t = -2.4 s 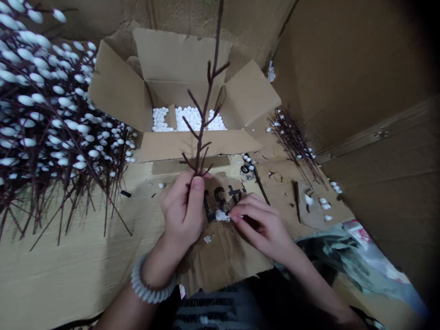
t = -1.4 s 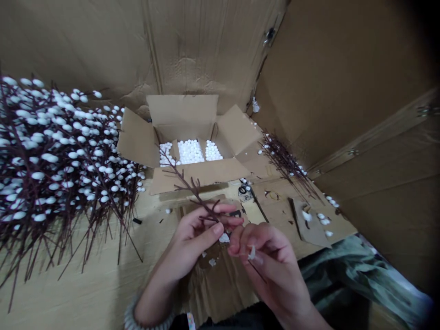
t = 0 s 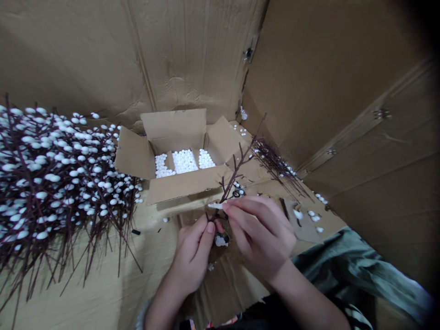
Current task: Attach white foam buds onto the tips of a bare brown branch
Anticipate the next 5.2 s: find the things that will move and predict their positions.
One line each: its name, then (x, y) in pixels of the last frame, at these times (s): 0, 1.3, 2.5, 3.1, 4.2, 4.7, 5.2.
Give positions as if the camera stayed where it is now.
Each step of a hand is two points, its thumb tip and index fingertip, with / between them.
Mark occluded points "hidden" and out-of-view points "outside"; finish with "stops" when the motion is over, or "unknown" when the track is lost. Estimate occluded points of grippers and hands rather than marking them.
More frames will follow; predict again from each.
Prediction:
bare brown branch: (234, 173) (235, 173) (231, 167) (224, 162) (229, 164) (226, 161) (232, 166)
small white glue applicator stick: (217, 206) (222, 206) (231, 218) (226, 221) (236, 196) (239, 196) (254, 197)
left hand: (214, 223)/(225, 233) (214, 224)/(225, 235) (207, 227)/(221, 233) (201, 225)/(214, 239) (206, 224)/(211, 247) (203, 224)/(207, 248) (210, 226)/(207, 250)
right hand: (232, 211)/(222, 212) (238, 210)/(229, 214) (243, 225)/(241, 228) (239, 226)/(232, 227) (248, 202)/(243, 202) (253, 205)/(246, 204) (263, 205)/(261, 205)

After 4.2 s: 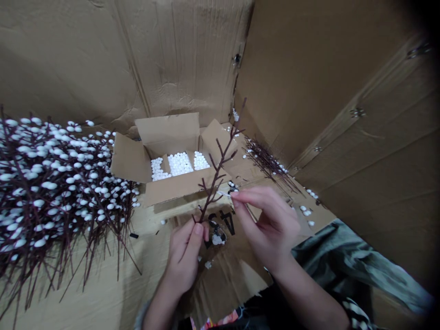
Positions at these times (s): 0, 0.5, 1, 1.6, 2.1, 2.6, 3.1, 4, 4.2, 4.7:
bare brown branch: (220, 165) (217, 163) (223, 167) (230, 167) (231, 167) (231, 168) (224, 168) (213, 203) (218, 203) (222, 203)
small white glue applicator stick: (225, 194) (228, 194) (241, 195) (223, 188) (223, 187) (224, 184) (240, 196) (226, 236) (227, 234) (223, 235)
left hand: (200, 222)/(206, 245) (197, 223)/(202, 246) (204, 225)/(202, 248) (206, 225)/(210, 242) (206, 224)/(206, 246) (207, 225)/(208, 244) (203, 223)/(204, 245) (192, 256)/(193, 242) (192, 259)/(196, 241) (187, 267)/(193, 244)
right hand: (237, 200)/(231, 200) (242, 202)/(234, 201) (250, 201)/(246, 201) (239, 193)/(232, 198) (239, 192)/(231, 197) (241, 186)/(232, 192) (251, 199)/(246, 201) (233, 234)/(228, 235) stops

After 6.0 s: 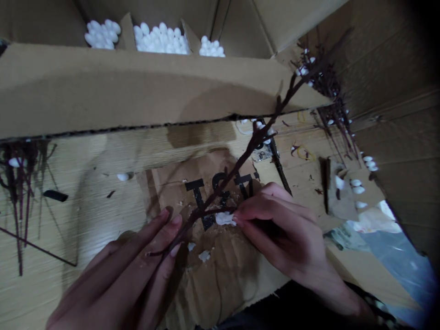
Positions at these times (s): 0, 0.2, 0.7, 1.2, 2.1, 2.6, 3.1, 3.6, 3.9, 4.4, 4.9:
small white glue applicator stick: (232, 218) (229, 221) (234, 216) (230, 219) (232, 216) (234, 218) (235, 219) (239, 219) (237, 218) (241, 218) (240, 214)
right hand: (240, 219)/(237, 224) (238, 226)/(236, 229) (245, 218)/(244, 226) (244, 220)/(240, 226) (240, 223)/(232, 220) (242, 223)/(237, 223) (248, 218)/(236, 220) (252, 216)/(239, 219) (252, 218)/(240, 221) (257, 220)/(244, 223) (255, 214)/(242, 217)

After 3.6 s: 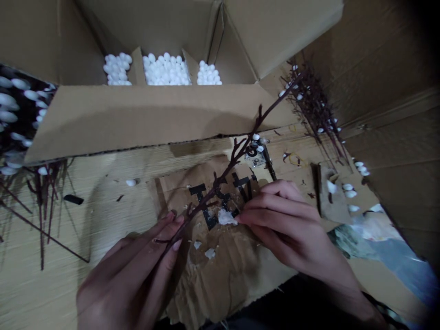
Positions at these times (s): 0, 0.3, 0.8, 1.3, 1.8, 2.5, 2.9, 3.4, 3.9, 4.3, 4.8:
small white glue applicator stick: (234, 220) (233, 219) (236, 219) (235, 216) (230, 215) (240, 214) (247, 206) (241, 198) (242, 200) (240, 201) (246, 194)
right hand: (246, 218)/(234, 220) (246, 220)/(234, 222) (251, 221)/(238, 223) (249, 216)/(237, 218) (243, 214)/(232, 216) (261, 211)/(249, 216) (265, 208)/(255, 210) (255, 198)/(248, 199) (256, 200)/(251, 200) (256, 199)/(250, 201) (258, 197)/(254, 197)

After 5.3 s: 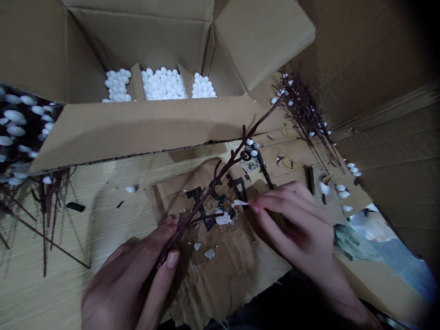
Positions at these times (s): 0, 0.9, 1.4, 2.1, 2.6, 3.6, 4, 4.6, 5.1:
bare brown branch: (226, 168) (225, 167) (224, 166) (225, 165) (243, 193) (218, 161) (221, 164) stops
small white glue applicator stick: (241, 203) (237, 208) (232, 199) (245, 192) (261, 199) (259, 226) (261, 254) (270, 234) (250, 256)
left hand: (177, 257)/(181, 231) (172, 258)/(181, 231) (172, 256)/(182, 231) (171, 257)/(177, 228) (171, 281)/(181, 275) (169, 274)/(184, 281) (172, 274)/(180, 298) (174, 279)/(189, 283) (171, 278)/(186, 282)
right hand: (257, 209)/(250, 211) (254, 214)/(246, 216) (249, 202)/(244, 205) (257, 193)/(254, 196) (274, 205)/(277, 204) unknown

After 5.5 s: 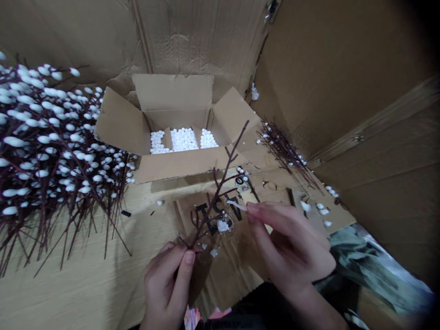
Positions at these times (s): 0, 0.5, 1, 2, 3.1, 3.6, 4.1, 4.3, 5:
bare brown branch: (220, 186) (222, 187) (235, 200) (240, 209) (237, 203) (234, 205) (232, 203) stops
small white glue applicator stick: (236, 204) (233, 229) (243, 208) (256, 259) (247, 240) (235, 211) (246, 213) (241, 208) (263, 187)
left hand: (190, 251)/(199, 261) (189, 251)/(197, 265) (199, 253)/(206, 262) (198, 254)/(199, 255) (194, 253)/(198, 259) (195, 253)/(198, 259) (194, 252)/(196, 261) (195, 253)/(196, 262) (196, 255)/(199, 261)
right hand: (252, 216)/(246, 213) (253, 234)/(241, 241) (259, 220)/(260, 219) (273, 266)/(266, 275) (268, 248)/(263, 258) (256, 221)/(244, 221) (266, 223)/(263, 224) (258, 217)/(256, 216) (269, 203)/(289, 195)

